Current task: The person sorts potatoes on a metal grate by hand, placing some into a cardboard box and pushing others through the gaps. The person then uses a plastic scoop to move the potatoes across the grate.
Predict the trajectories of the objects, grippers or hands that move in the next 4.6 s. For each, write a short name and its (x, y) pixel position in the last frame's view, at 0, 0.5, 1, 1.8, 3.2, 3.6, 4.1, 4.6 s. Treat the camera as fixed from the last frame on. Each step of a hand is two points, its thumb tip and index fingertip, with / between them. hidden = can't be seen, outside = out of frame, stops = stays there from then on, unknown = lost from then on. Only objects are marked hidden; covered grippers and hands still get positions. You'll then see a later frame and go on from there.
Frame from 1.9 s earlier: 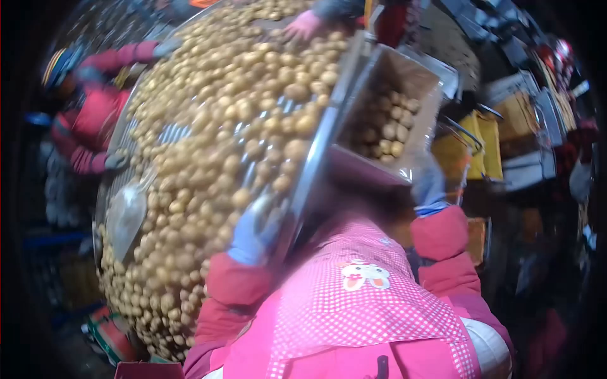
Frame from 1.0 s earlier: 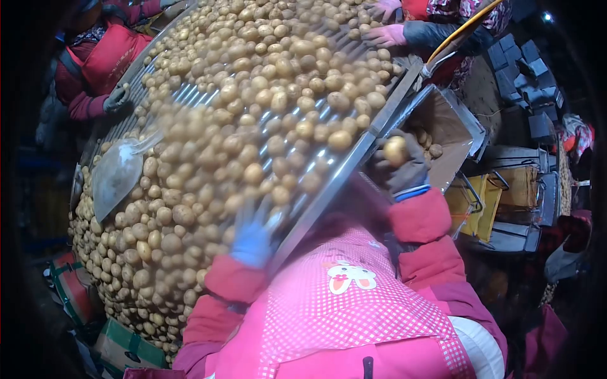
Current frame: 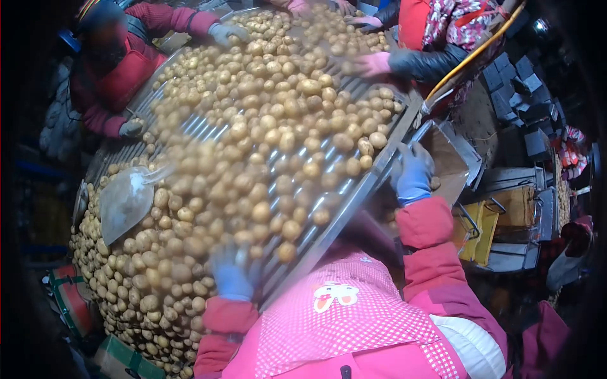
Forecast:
oblong pale potato: hidden hidden hidden hidden (306, 82) (353, 102) hidden hidden
right hand: (397, 159)/(401, 147) (350, 135)/(350, 128) (376, 139)/(372, 127) (353, 103)/(345, 102) (303, 82)/(301, 75) (345, 104)/(344, 90) (305, 154)/(296, 137) (270, 117)/(263, 107)

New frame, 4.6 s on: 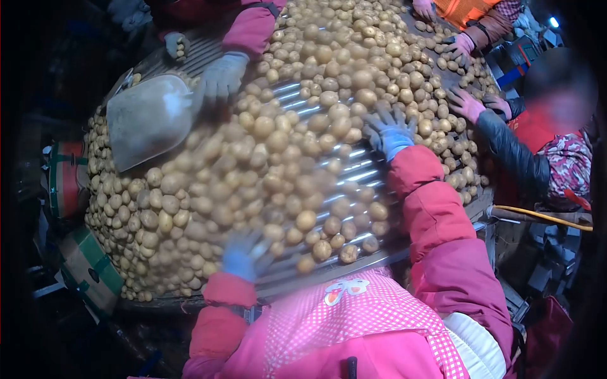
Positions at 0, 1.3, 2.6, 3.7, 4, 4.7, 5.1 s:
left hand: (272, 255)/(270, 240) (270, 256)/(268, 242) (271, 255)/(269, 242) (278, 181)/(293, 173) (275, 182)/(284, 175) (289, 182)/(302, 178) (256, 172)/(279, 162)
right hand: (368, 133)/(367, 116) (349, 98)/(340, 77) (314, 116)/(310, 108) (347, 134)/(343, 123) (355, 123)/(351, 121) (305, 149)/(294, 134) (289, 137)/(282, 124)

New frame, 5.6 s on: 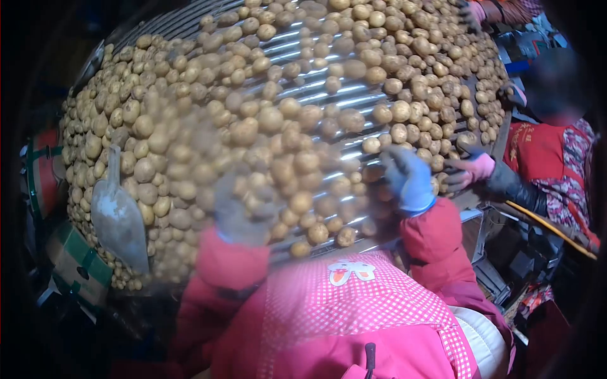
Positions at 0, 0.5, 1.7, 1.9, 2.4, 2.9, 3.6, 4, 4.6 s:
handful of small potatoes: (251, 192) (309, 240) (288, 207) (289, 205) (279, 201) (283, 199) (288, 192) (279, 183) (262, 176)
left hand: (229, 173)/(244, 167) (309, 232)/(322, 213) (267, 193)/(284, 177) (273, 189)/(294, 176) (260, 182)/(281, 175) (273, 182)/(289, 179) (271, 165)/(301, 165) (282, 172)/(296, 166) (251, 160)/(265, 156)
right hand: (383, 158)/(382, 148) (351, 187)/(349, 183) (418, 90)/(422, 84) (399, 75)/(395, 62) (334, 66)/(322, 53) (321, 53)/(309, 34) (300, 91)/(291, 83) (330, 131)/(321, 132) (318, 71)/(316, 72)

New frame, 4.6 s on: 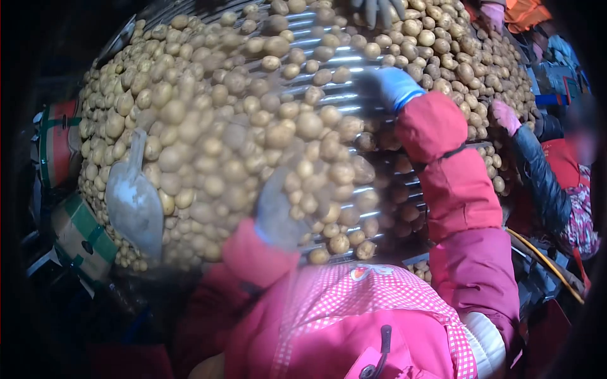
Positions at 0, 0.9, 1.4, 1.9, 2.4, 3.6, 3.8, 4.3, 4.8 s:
handful of small potatoes: (303, 189) (328, 262) (331, 303) (364, 327) (377, 324) (397, 341) (409, 332) (436, 307) (458, 283)
few small brownish potatoes: hidden hidden (391, 330) (358, 352) hidden hidden hidden hidden hidden
left hand: (293, 171)/(310, 170) (347, 275)/(353, 247) (333, 293)/(353, 295) (369, 336)/(383, 314) (380, 321)/(401, 313) (403, 348)/(416, 331) (391, 334)/(398, 343) (375, 295)/(406, 297) (411, 292)/(425, 281)
right hand: (362, 82)/(359, 82) (379, 291)/(363, 261) (411, 336)/(394, 325) (366, 355)/(368, 349) (405, 325)/(407, 312) (408, 336)/(407, 327) (407, 305)/(404, 306) (397, 263)/(395, 249) (477, 277)/(465, 284)

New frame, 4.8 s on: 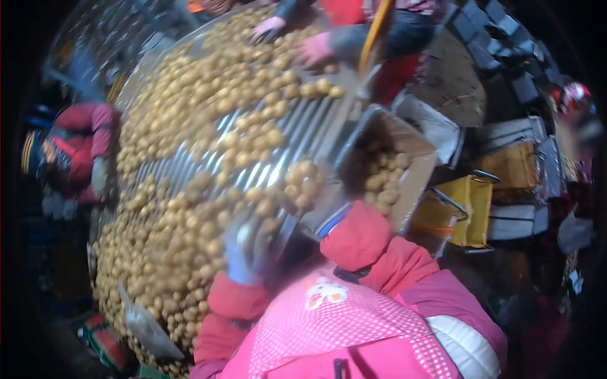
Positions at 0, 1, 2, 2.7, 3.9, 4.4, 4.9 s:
dark blemished potato: hidden hidden (206, 148) (215, 140) (385, 166) hidden hidden
left hand: (266, 239)/(263, 221) (251, 260)/(230, 236) (213, 158)/(195, 143) (218, 145)/(204, 139) (215, 206)/(217, 192) (208, 196)/(195, 185) (199, 265)/(178, 252)
right hand: (322, 154)/(314, 174) (265, 245)/(251, 237) (272, 186)/(266, 170) (269, 184)/(266, 172) (400, 151)/(392, 150) (427, 193)/(430, 189) (231, 214)/(216, 212)

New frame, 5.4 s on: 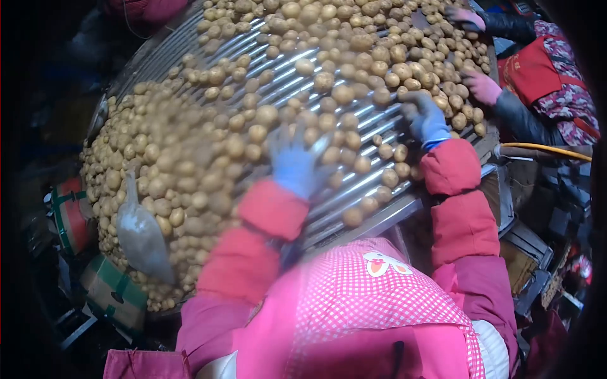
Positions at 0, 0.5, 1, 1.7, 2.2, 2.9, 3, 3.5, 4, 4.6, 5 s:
few small reddish potatoes: hidden hidden hidden hidden hidden hidden hidden (411, 163) (419, 159) (427, 155) (429, 153)
left hand: (333, 167)/(330, 135) (302, 228)/(300, 201) (333, 215)/(334, 185) (273, 185)/(267, 170) (311, 103)/(305, 90) (304, 112)/(317, 98) (305, 110)/(316, 94) (317, 123)/(310, 102) (344, 153)/(346, 127) (388, 145)/(386, 142) (371, 139)/(372, 134)
right hand: (401, 116)/(399, 102) (401, 179)/(398, 177) (454, 199)/(457, 195) (393, 126)/(393, 116) (388, 168)/(382, 155) (403, 166)/(397, 161) (403, 157)/(390, 152) (425, 147)/(400, 141) (436, 146)/(414, 136) (455, 150)/(429, 131) (453, 146)/(431, 131)

